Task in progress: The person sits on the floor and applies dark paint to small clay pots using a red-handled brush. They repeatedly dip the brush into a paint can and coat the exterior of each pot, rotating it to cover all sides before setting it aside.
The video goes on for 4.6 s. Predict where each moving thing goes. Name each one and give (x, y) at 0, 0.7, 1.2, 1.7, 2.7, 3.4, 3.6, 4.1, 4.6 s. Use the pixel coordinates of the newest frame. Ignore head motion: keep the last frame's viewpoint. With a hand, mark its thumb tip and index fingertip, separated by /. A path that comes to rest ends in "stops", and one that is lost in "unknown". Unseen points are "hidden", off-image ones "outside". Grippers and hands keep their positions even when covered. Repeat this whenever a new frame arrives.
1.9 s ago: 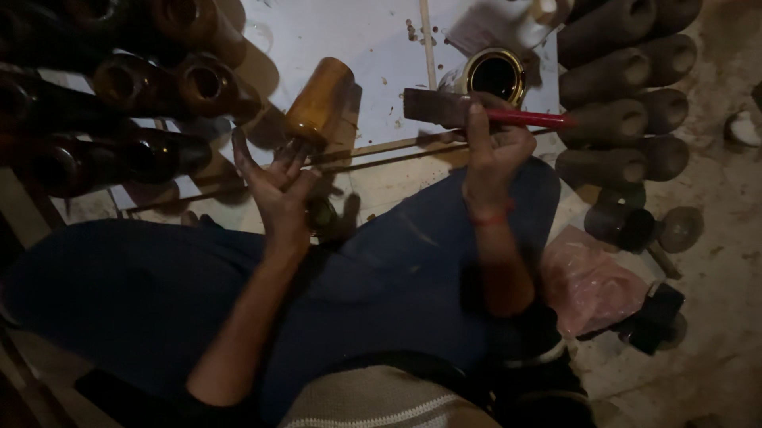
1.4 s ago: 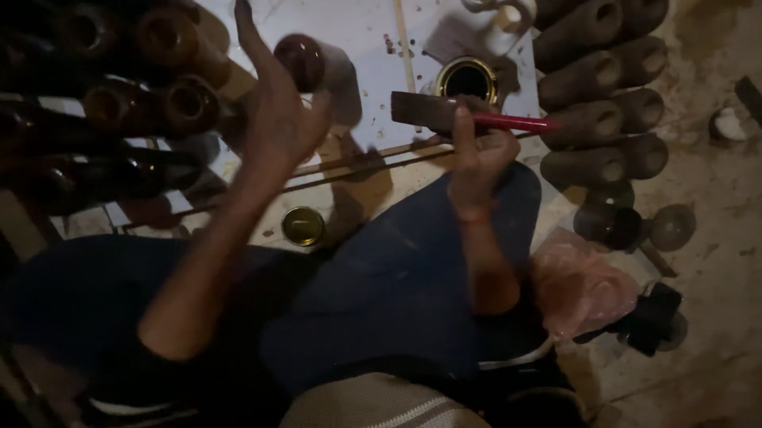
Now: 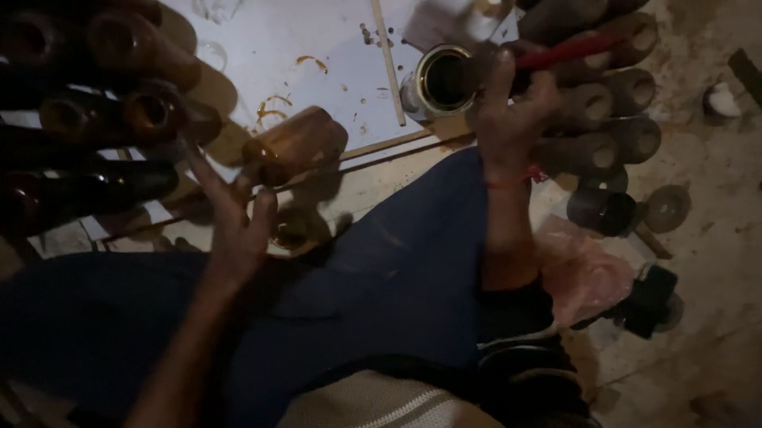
red-handled paintbrush: (530, 59) (564, 70) (381, 97) (373, 107) (345, 198) (338, 208) (359, 211) (357, 171) (355, 183)
small amber-brown clay pot: (293, 145) (285, 153) (281, 151) (281, 152) (287, 159) stops
left hand: (268, 186)/(189, 140) (297, 214)/(208, 176) (291, 213)/(203, 174) (282, 219)/(200, 169) (278, 218)/(200, 166) (280, 221)/(207, 162) (279, 221)/(215, 164) (275, 218)/(201, 163) (271, 221)/(205, 172)
right hand: (505, 57)/(505, 54) (562, 67)/(544, 79) (356, 105)/(356, 97) (356, 117)/(355, 117) (310, 199)/(306, 190) (325, 206)/(318, 197) (326, 203)/(316, 198) (343, 179)/(339, 163) (345, 185)/(343, 171)

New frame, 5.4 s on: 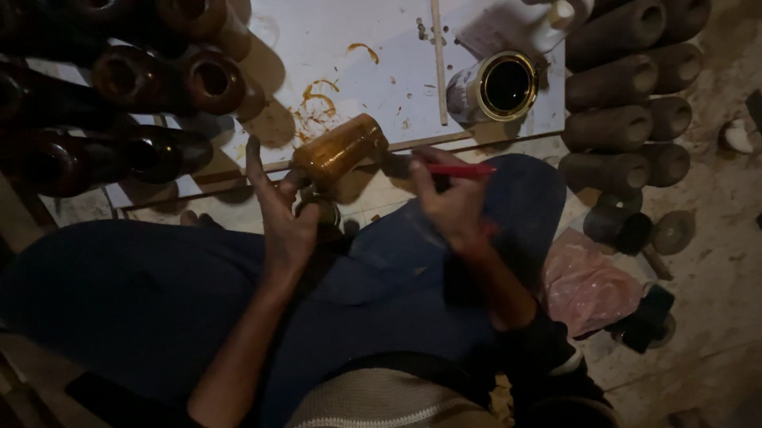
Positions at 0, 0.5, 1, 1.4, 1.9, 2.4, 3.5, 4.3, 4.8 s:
red-handled paintbrush: (436, 168) (406, 212) (441, 141) (435, 151) (417, 161) (467, 167) (587, 62) (613, 67) (448, 110)
small amber-brown clay pot: (339, 150) (345, 153) (351, 156) (350, 154) (339, 149) (327, 138) (355, 109) (333, 151) (335, 154)
left hand: (313, 204)/(251, 139) (326, 209)/(274, 150) (335, 222)/(295, 160) (335, 221)/(294, 158) (327, 208)/(262, 147) (301, 202)/(248, 144) (382, 142)/(361, 51) (338, 204)/(254, 142) (338, 216)/(267, 152)
right hand: (418, 159)/(421, 141) (379, 195)/(378, 181) (406, 146)/(406, 132) (400, 156)/(398, 139) (388, 163)/(390, 149) (447, 164)/(453, 141) (572, 61)/(568, 80) (597, 57)/(578, 86) (449, 110)/(433, 115)

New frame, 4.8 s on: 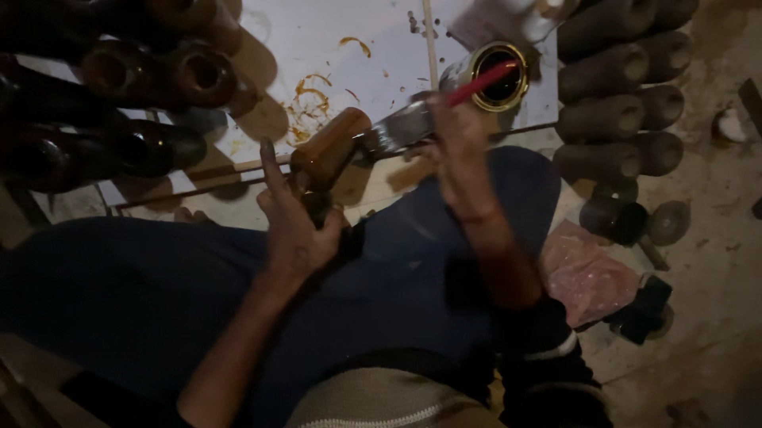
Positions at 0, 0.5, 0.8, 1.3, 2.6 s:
red-handled paintbrush: (441, 102) (380, 202) (428, 116) (384, 201) (403, 188)
left hand: (333, 210)/(262, 147) (329, 218)/(267, 148) (324, 215)/(263, 144) (318, 215)/(256, 143) (315, 208)/(251, 134)
right hand: (442, 102)/(426, 108) (367, 182)/(368, 168) (411, 119)/(408, 117) (363, 196)/(359, 186) (388, 176)/(386, 165)

